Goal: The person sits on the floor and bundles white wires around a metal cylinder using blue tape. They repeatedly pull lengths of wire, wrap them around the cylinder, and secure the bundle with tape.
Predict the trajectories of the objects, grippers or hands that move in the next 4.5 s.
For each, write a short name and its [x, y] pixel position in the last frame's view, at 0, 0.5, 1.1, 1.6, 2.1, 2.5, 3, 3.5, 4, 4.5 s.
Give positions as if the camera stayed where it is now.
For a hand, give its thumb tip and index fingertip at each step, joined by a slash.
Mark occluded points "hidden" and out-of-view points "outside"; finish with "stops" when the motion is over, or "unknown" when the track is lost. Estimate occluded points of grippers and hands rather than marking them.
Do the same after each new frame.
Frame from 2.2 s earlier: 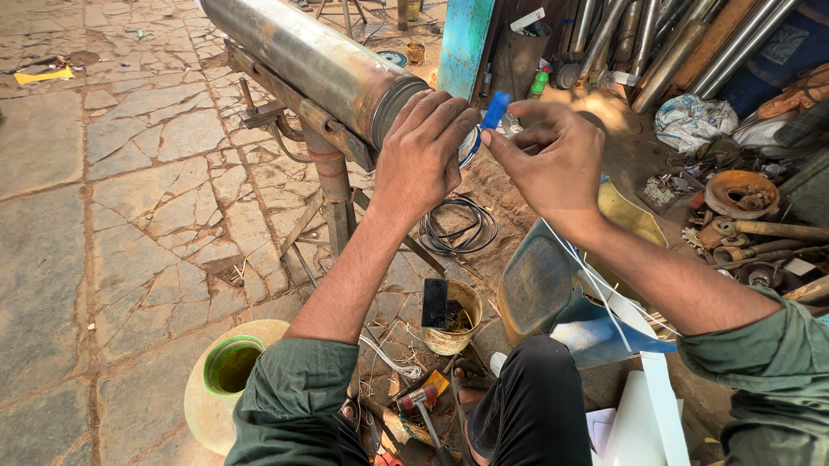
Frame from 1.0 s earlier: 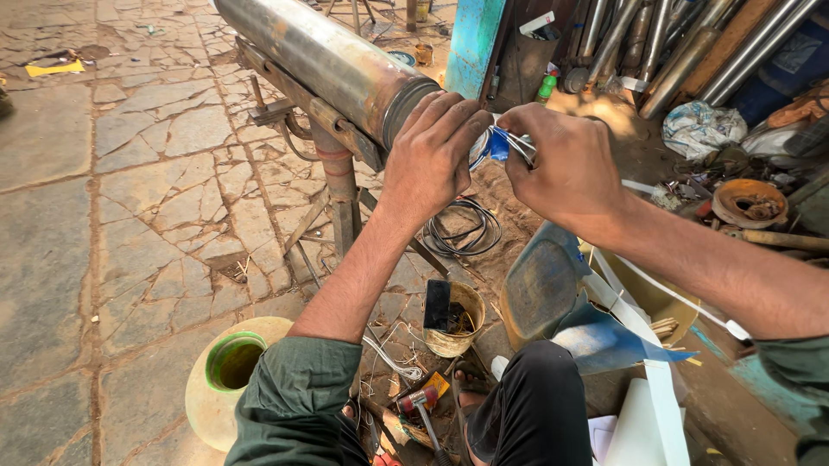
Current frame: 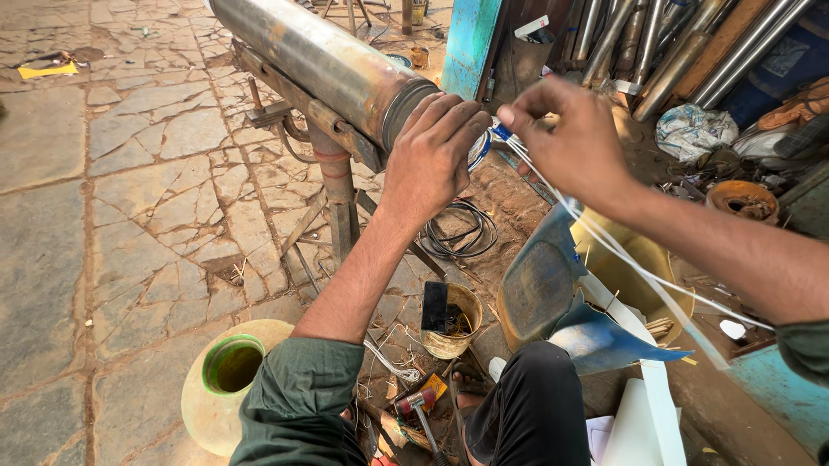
white lead wires: [583, 223] [574, 229] [583, 237] [563, 230] [566, 254] stops
strip of blue tape: [501, 132] [498, 133] hidden hidden [508, 152] stops
left hand: [464, 139]/[483, 109] [465, 142]/[482, 113] [460, 143]/[480, 111] [473, 140]/[484, 112] [439, 181]/[424, 155] [442, 176]/[440, 156] [445, 158]/[446, 118] [457, 147]/[461, 117] [456, 149]/[463, 126] [448, 149]/[452, 125]
right hand: [500, 125]/[514, 118] [498, 146]/[499, 138] [493, 140]/[496, 151] [500, 137]/[503, 158] [569, 206]/[563, 181] [470, 182]/[495, 141] [480, 156]/[490, 120] [478, 160]/[470, 115] [482, 166]/[477, 113] [477, 165]/[457, 131]

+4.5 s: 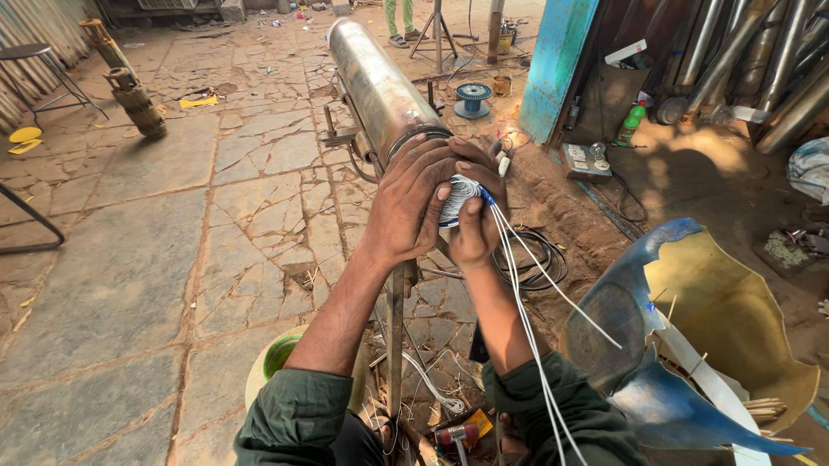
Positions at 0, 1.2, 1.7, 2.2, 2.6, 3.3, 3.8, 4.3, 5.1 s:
white lead wires: [521, 303] [521, 303] [521, 303] [521, 303] [521, 303] [509, 298] [537, 325] [557, 323] [581, 309]
left hand: [451, 183]/[456, 159] [415, 210]/[392, 167] [415, 223]/[376, 170] [398, 227]/[393, 159] [395, 206]/[401, 153] [420, 192]/[427, 167] [437, 188]/[442, 168] stops
right hand: [473, 202]/[460, 166] [424, 181]/[421, 179] [422, 183]/[423, 182] [419, 181]/[418, 181] [419, 179]/[416, 176] [447, 189]/[441, 173] [471, 198]/[463, 170] [496, 229]/[492, 194] [529, 263]/[533, 226]

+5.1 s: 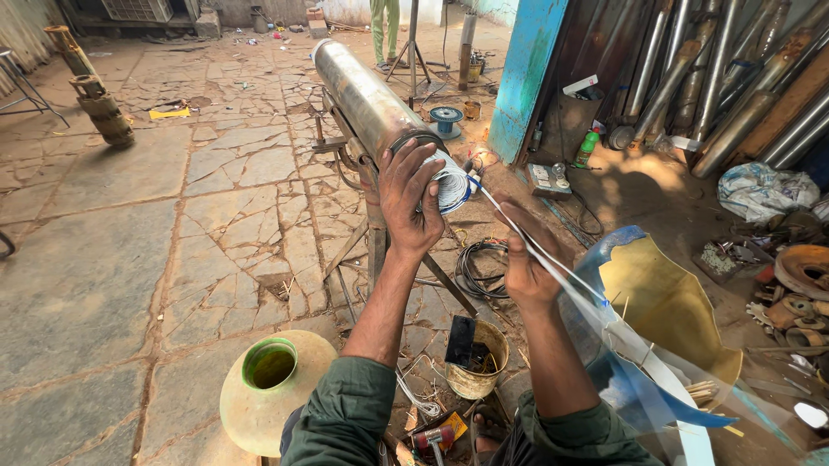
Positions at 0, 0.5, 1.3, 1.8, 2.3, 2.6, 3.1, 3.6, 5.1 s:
white lead wires: [551, 265] [550, 265] [550, 265] [550, 265] [550, 265] [550, 265] [550, 265] [550, 265] [609, 268]
red-handled scissors: hidden hidden [277, 422] [334, 417] [395, 412] [456, 369] [478, 376] [443, 420] [483, 415]
left hand: [435, 176]/[441, 161] [363, 222]/[366, 200] [146, 270]/[143, 250] [393, 298]/[395, 296] [386, 383]/[366, 384] [466, 364]/[451, 361] [485, 397]/[477, 389] [461, 369]/[458, 353] [534, 229]/[554, 227]
right hand: [510, 233]/[512, 205] [487, 250]/[498, 221] [272, 390]/[276, 375] outside [355, 413]/[347, 406] [466, 375]/[454, 363] [482, 354]/[475, 360] [447, 388]/[449, 385] [589, 264]/[600, 246]

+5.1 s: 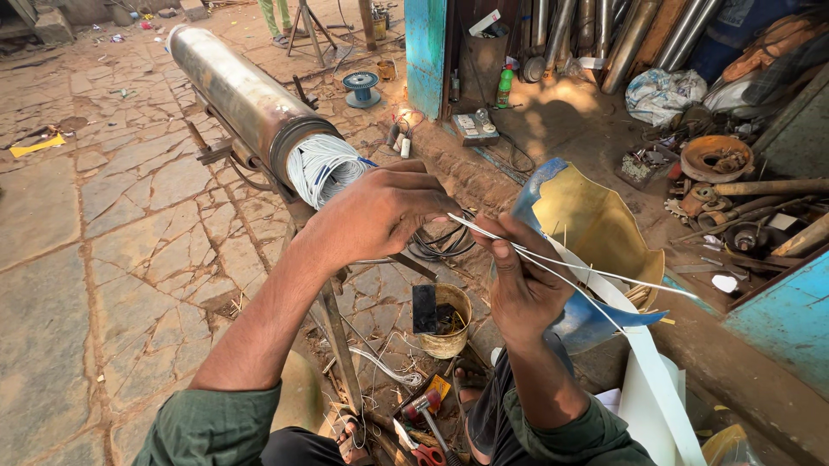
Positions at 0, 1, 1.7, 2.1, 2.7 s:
white lead wires: [518, 250] [522, 249] [532, 248] [534, 249] [526, 266]
left hand: [433, 215]/[454, 207] [427, 217]/[461, 205] [430, 224]/[475, 207] [444, 237]/[485, 216] [445, 252]/[485, 229]
right hand: [503, 242]/[510, 218] [498, 240]/[505, 222] [526, 249]/[524, 230] [527, 248]/[522, 232] [543, 275]/[562, 262]

